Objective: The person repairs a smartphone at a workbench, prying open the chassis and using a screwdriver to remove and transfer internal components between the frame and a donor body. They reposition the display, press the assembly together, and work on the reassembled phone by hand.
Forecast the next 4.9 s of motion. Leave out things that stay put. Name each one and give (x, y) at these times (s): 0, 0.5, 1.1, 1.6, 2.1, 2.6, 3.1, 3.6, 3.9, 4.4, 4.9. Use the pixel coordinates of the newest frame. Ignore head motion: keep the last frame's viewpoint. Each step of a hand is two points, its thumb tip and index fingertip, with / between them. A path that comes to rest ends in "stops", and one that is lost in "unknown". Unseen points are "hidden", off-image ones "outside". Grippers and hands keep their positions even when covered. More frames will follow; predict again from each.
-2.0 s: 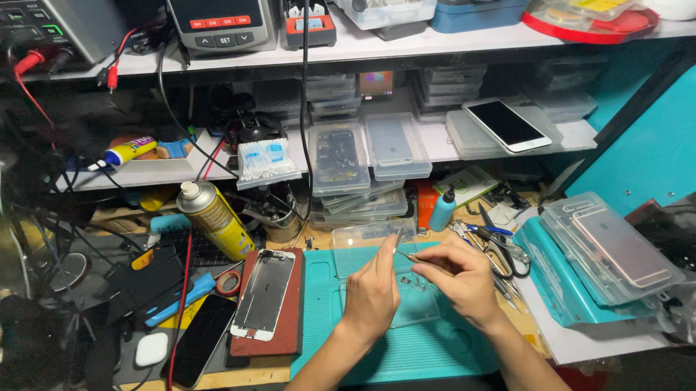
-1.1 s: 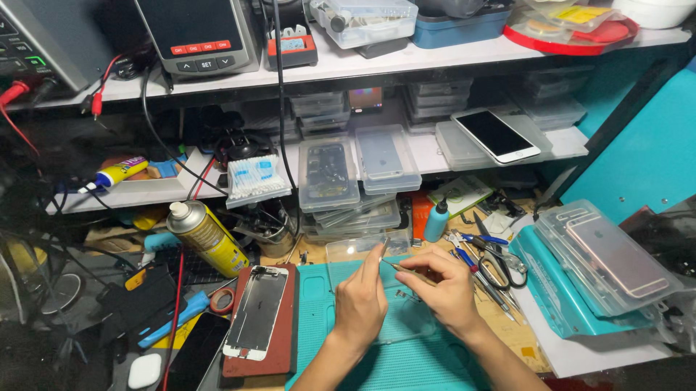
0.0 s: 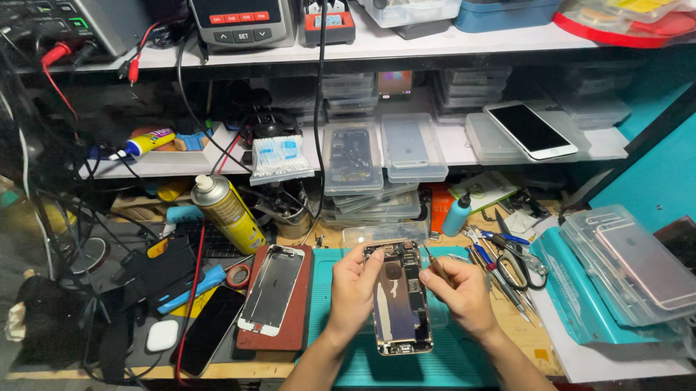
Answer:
opened smartphone chassis: (398, 298) (397, 302) (392, 292) (328, 263) (321, 270) (314, 272) (278, 272) (273, 270) (276, 274) (351, 282) (348, 284)
brass precision screwdriver: (438, 268) (435, 269) (428, 276) (432, 266) (417, 296) (410, 285) (360, 281) (347, 280) (360, 274) (397, 286) (397, 286)
left hand: (381, 252)/(392, 245) (384, 257)/(395, 254) (370, 250)/(379, 243) (333, 251)/(333, 243) (319, 266)/(313, 244) (312, 271)/(316, 249) (274, 270)/(278, 254) (269, 267)/(273, 254) (281, 272)/(282, 264) (361, 296)/(358, 282) (359, 293)/(354, 285)
right hand: (424, 274)/(432, 290) (417, 276)/(428, 288) (411, 284)/(422, 294) (430, 269)/(426, 265) (409, 301)/(405, 292) (404, 289)/(401, 282) (357, 287)/(351, 279) (344, 287)/(338, 279) (349, 279)/(344, 272) (400, 286)/(387, 281) (403, 283)/(388, 283)

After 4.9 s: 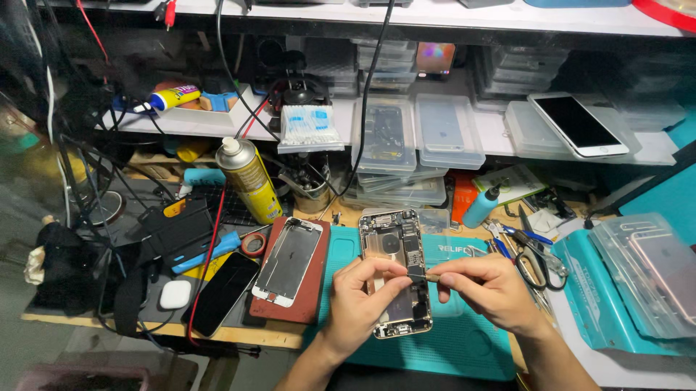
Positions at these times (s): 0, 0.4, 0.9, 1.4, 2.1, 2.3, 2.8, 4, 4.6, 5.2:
opened smartphone chassis: (396, 272) (394, 272) (374, 260) (358, 247) (352, 252) (350, 251) (348, 253) (379, 264) (415, 279) (412, 280)
brass precision screwdriver: (440, 278) (439, 280) (451, 265) (450, 247) (419, 249) (423, 251) (454, 258) (478, 261) (486, 268) (485, 274)
left hand: (406, 282)/(402, 273) (404, 283)/(399, 275) (383, 266)/(380, 253) (355, 249)/(358, 231) (350, 253)/(352, 237) (349, 251)/(352, 234) (346, 252)/(348, 236) (386, 272)/(385, 258) (429, 300)/(424, 285) (426, 296)/(422, 289)
right hand: (447, 277)/(430, 274) (445, 279)/(429, 276) (460, 273)/(447, 265) (449, 258)/(435, 253) (416, 259)/(415, 264) (421, 262)/(420, 267) (449, 265)/(446, 269) (469, 270)/(467, 261) (476, 280)/(479, 263) (472, 287)/(474, 271)

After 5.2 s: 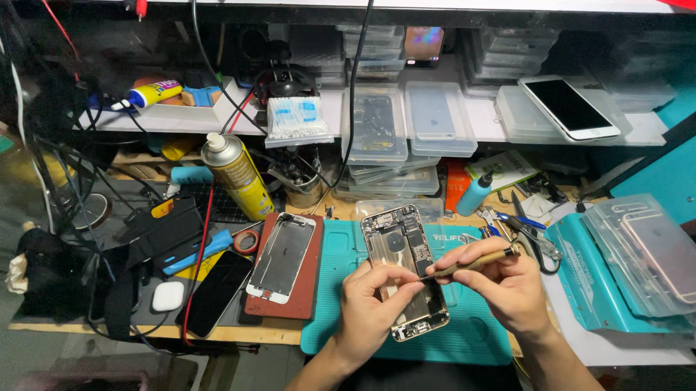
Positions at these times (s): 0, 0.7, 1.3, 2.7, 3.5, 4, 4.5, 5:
opened smartphone chassis: (403, 272) (400, 269) (398, 269) (386, 267) (359, 255) (392, 251) (419, 240) (432, 236)
brass precision screwdriver: (476, 263) (476, 268) (491, 261) (445, 262) (407, 263) (432, 255) (467, 258) (465, 251)
left hand: (418, 287)/(413, 281) (418, 285)/(410, 279) (407, 278)/(401, 264) (387, 268)/(331, 224) (376, 252)/(373, 255) (403, 246)/(393, 243) (425, 239)/(419, 235) (436, 240)/(433, 231)
right hand: (463, 276)/(465, 260) (462, 282)/(463, 267) (466, 268)/(494, 234) (442, 271)/(456, 240) (422, 279)/(416, 270) (435, 254)/(432, 247) (450, 257)/(455, 244) (454, 252)/(453, 238)

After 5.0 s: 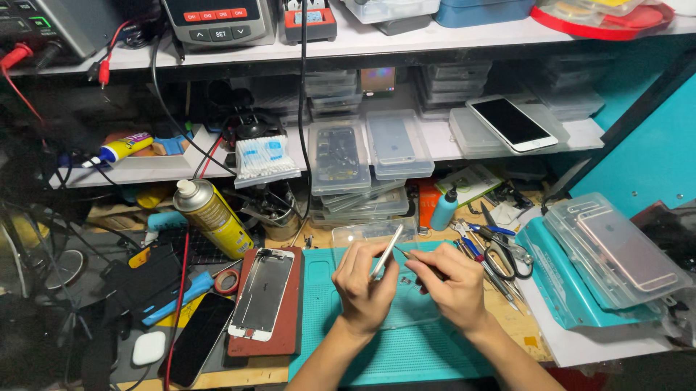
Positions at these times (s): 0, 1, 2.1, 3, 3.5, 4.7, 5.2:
opened smartphone chassis: (386, 253) (376, 257) (365, 255) (358, 269) (312, 275) (316, 289) (318, 291)
brass precision screwdriver: (422, 264) (418, 273) (435, 258) (463, 236) (379, 286) (367, 292) (365, 298)
left hand: (391, 257)/(386, 248) (382, 259)/(375, 257) (374, 245)/(373, 243) (349, 244)/(353, 242) (305, 258)/(305, 254) (308, 271)/(309, 267) (311, 273)/(313, 267)
right hand: (412, 265)/(410, 253) (406, 272)/(409, 260) (425, 259)/(425, 245) (449, 237)/(441, 237) (379, 292)/(375, 286) (361, 303)/(370, 296) (363, 304)/(367, 296)

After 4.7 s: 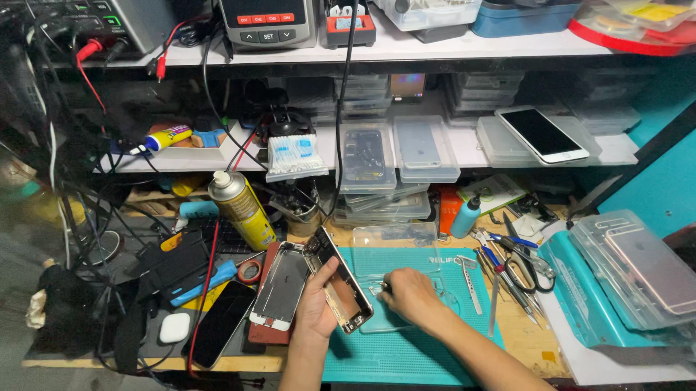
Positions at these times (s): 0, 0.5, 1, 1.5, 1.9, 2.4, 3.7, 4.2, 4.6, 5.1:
opened smartphone chassis: (339, 279) (341, 281) (370, 276) (392, 276) (392, 275) (408, 290) (394, 287) (360, 263) (356, 262) (344, 258)
brass precision screwdriver: (386, 287) (384, 292) (415, 285) (461, 262) (465, 264) (472, 275) (455, 282) (468, 263) (436, 290) (429, 284)
small metal SIM tray: (375, 290) (389, 289) (404, 288) (412, 262) (413, 265) hidden hidden hidden hidden hidden
left hand: (333, 262)/(334, 258) (336, 263)/(337, 258) (369, 260)/(373, 256) (401, 268)/(402, 257) (403, 270)/(405, 259) (422, 283)/(420, 273) (402, 272)/(401, 265) (357, 259)/(362, 247) (353, 257)/(353, 242) (341, 257)/(338, 240)
right hand: (380, 297)/(388, 291) (381, 298)/(386, 291) (409, 290)/(412, 285) (427, 259)/(431, 255) (429, 265)/(433, 262) (436, 274)/(440, 271) (426, 283)/(421, 280) (461, 268)/(459, 262) (439, 296)/(428, 286) (428, 289)/(423, 282)

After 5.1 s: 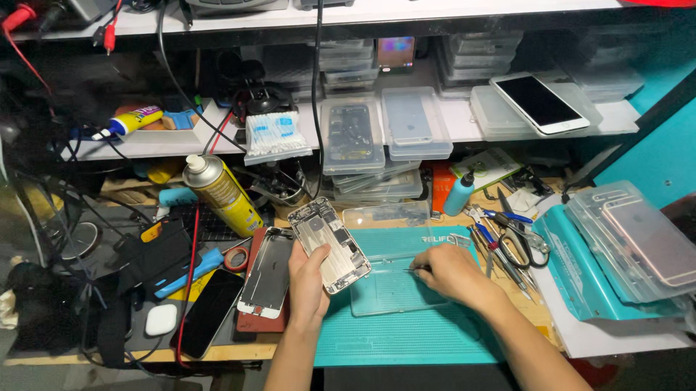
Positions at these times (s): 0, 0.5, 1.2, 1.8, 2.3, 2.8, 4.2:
opened smartphone chassis: (329, 245) (329, 248) (348, 252) (340, 256) (297, 256) (300, 263) (335, 263)
brass precision screwdriver: (420, 268) (409, 274) (426, 266) (444, 277) (416, 242) (402, 239) (417, 255)
left hand: (325, 245)/(322, 227) (327, 250)/(321, 230) (348, 256)/(344, 235) (338, 259)/(333, 239) (296, 260)/(287, 238) (300, 265)/(294, 246) (334, 266)/(331, 243)
right hand: (419, 274)/(414, 267) (407, 281)/(401, 274) (418, 277)/(415, 272) (432, 261)/(416, 261) (410, 250)/(404, 256) (400, 251)/(398, 258) (416, 264)/(413, 258)

